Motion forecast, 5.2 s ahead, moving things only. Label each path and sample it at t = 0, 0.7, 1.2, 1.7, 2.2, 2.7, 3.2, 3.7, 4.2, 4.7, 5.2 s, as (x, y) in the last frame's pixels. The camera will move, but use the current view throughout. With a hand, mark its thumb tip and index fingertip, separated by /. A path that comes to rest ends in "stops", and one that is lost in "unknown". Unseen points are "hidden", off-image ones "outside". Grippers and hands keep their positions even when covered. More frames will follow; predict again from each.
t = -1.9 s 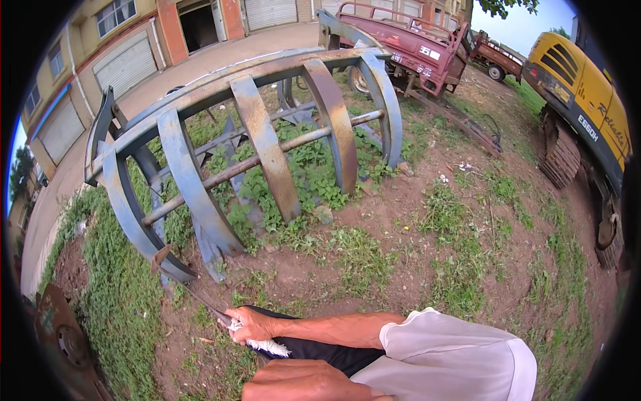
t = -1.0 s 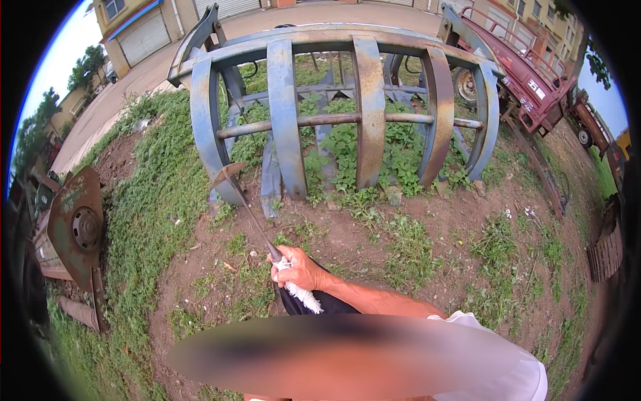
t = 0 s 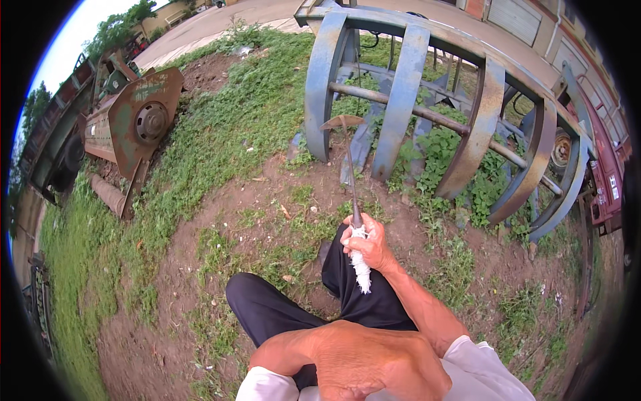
small hand hoe with white cloth-wrapped handle: (356, 209) (357, 209) (359, 210) (364, 207) (354, 206) (354, 206) (357, 208) (357, 207) (360, 206) (363, 208) (368, 206)
left hand: outside outside outside/(428, 391) (275, 275)/(277, 262) (246, 274)/(245, 279) (245, 274)/(244, 279) (246, 275)/(246, 278) (247, 275)/(246, 276) (248, 274)/(248, 278) (250, 274)/(249, 277) (254, 274)/(253, 279)
right hand: (347, 241)/(346, 224) (349, 240)/(347, 222) (352, 238)/(349, 221) (356, 236)/(354, 218) (346, 240)/(346, 223) (346, 238)/(345, 221) (347, 239)/(346, 221) (348, 237)/(347, 220) (350, 237)/(349, 220) (354, 236)/(353, 219) (359, 233)/(357, 215)

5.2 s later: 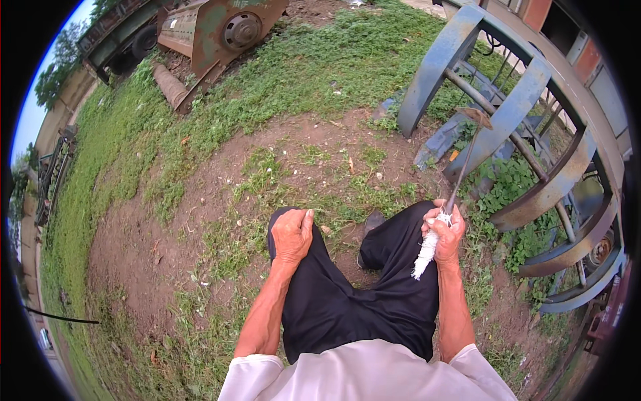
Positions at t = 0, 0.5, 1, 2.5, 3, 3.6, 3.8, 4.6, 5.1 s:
left hand: (311, 212)/(306, 217) (314, 212)/(309, 218) (315, 213)/(309, 218) (306, 214)/(303, 218) (306, 213)/(303, 215) (307, 212)/(303, 216) (306, 213)/(302, 216) (303, 213)/(300, 214) (329, 220)/(325, 230)

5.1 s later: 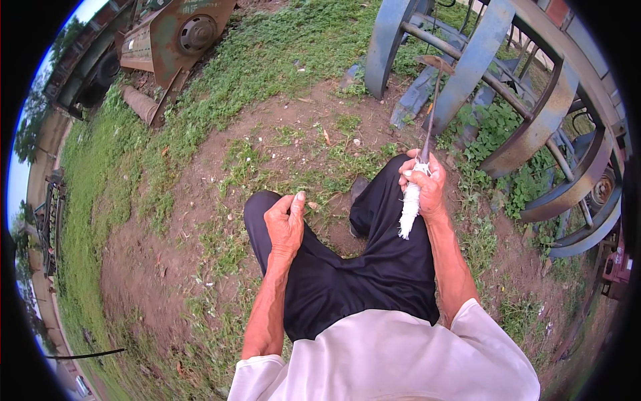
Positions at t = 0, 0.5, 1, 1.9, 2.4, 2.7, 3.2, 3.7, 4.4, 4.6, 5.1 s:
small hand hoe with white cloth-wrapped handle: (426, 148) (412, 147) (376, 126) (334, 103) (302, 137) (328, 103) (316, 127) (322, 108) (310, 115) (322, 146) (326, 101)
left hand: (302, 193)/(302, 205) (414, 219)/(396, 211) (385, 195)/(375, 189) (256, 221)/(252, 212) (240, 203)/(238, 196) (237, 199)/(234, 191) (239, 187)/(236, 182) (239, 192)/(237, 188) (233, 187)/(230, 181) (231, 187)/(229, 182) (233, 191)/(230, 187)
right hand: (409, 171)/(410, 154) (403, 171)/(398, 153) (370, 148)/(370, 139) (329, 109)/(335, 104) (305, 138)/(306, 130) (325, 106)/(330, 102) (314, 132)/(317, 127) (320, 110)/(324, 109) (311, 123)/(314, 119) (323, 150)/(324, 143) (323, 108)/(326, 106)

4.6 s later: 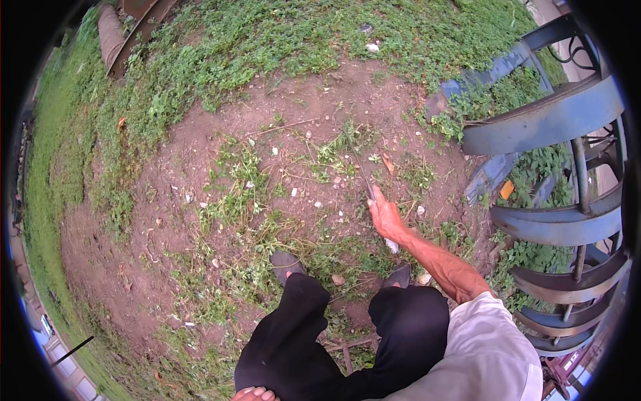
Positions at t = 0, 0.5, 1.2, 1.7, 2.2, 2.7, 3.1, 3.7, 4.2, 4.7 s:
small hand hoe with white cloth-wrapped handle: (370, 190) (395, 113) (389, 255) (420, 167) (432, 193) (434, 177) (459, 203) (409, 263) (420, 199) (345, 97)
right hand: (371, 200)/(373, 185) (387, 123)/(391, 118) (390, 264)/(395, 247) (420, 174)/(418, 165) (433, 202)/(432, 196) (437, 186)/(435, 178) (456, 209)/(456, 203) (408, 273)/(409, 263) (416, 209)/(423, 195) (340, 109)/(347, 105)

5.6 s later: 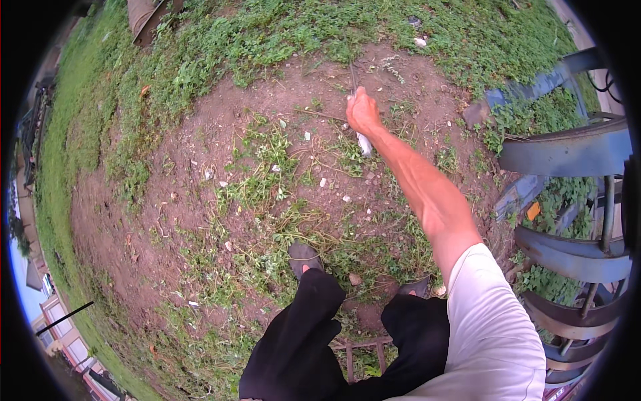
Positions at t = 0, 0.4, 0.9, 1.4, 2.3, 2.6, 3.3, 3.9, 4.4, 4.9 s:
small hand hoe with white cloth-wrapped handle: (356, 92) (354, 109) (381, 199) (370, 103) (355, 204) (374, 121) (354, 135) (305, 194) (289, 140) (317, 84)
right hand: (350, 102)/(358, 102) (351, 117)/(358, 114) (378, 207)/(382, 196) (367, 117)/(372, 117) (357, 208)/(360, 202) (370, 130)/(374, 128) (354, 144)/(357, 140) (315, 196)/(318, 190) (289, 155)/(296, 154) (304, 98)/(312, 100)

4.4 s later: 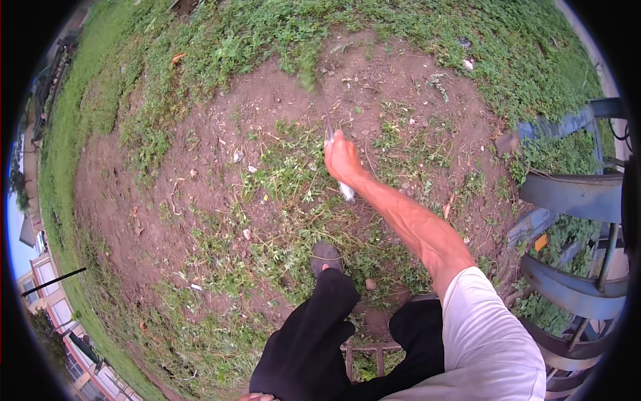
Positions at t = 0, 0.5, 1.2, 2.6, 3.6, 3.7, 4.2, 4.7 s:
small hand hoe with white cloth-wrapped handle: (330, 132) (369, 82) (344, 101) (428, 299) (508, 351) (503, 355) (515, 358) (467, 356)
right hand: (328, 148)/(334, 148) (353, 94)/(360, 97) (335, 114)/(341, 113) (426, 307)/(428, 297) (496, 360)/(506, 348) (493, 364)/(502, 352) (505, 363)/(515, 358) (465, 359)/(463, 357)

